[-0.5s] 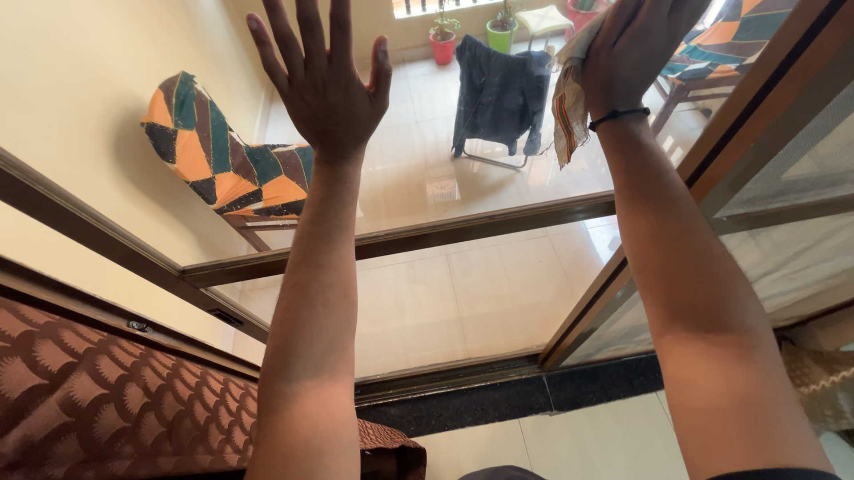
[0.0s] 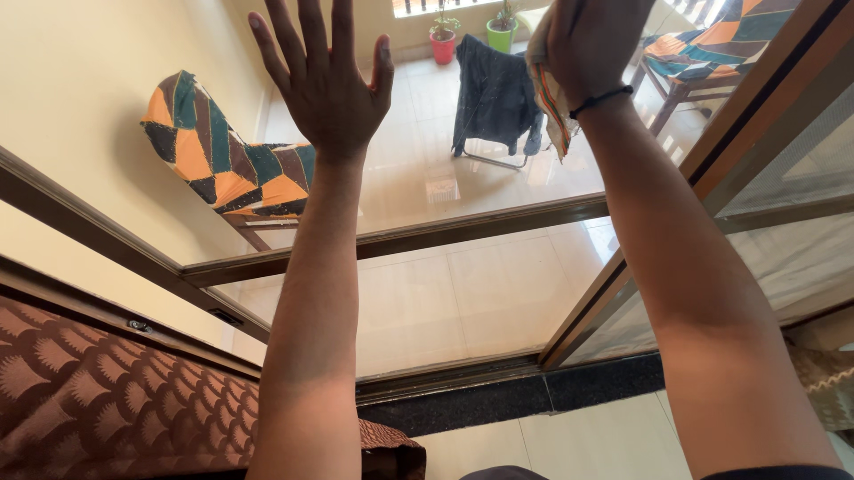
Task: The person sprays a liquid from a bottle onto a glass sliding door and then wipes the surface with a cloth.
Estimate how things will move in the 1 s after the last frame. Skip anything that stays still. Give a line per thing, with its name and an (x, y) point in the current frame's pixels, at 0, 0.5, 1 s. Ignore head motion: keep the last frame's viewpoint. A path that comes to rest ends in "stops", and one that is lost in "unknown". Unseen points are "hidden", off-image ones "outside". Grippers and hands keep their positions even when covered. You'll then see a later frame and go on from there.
cream striped cloth: (533, 104) (486, 121) (429, 140)

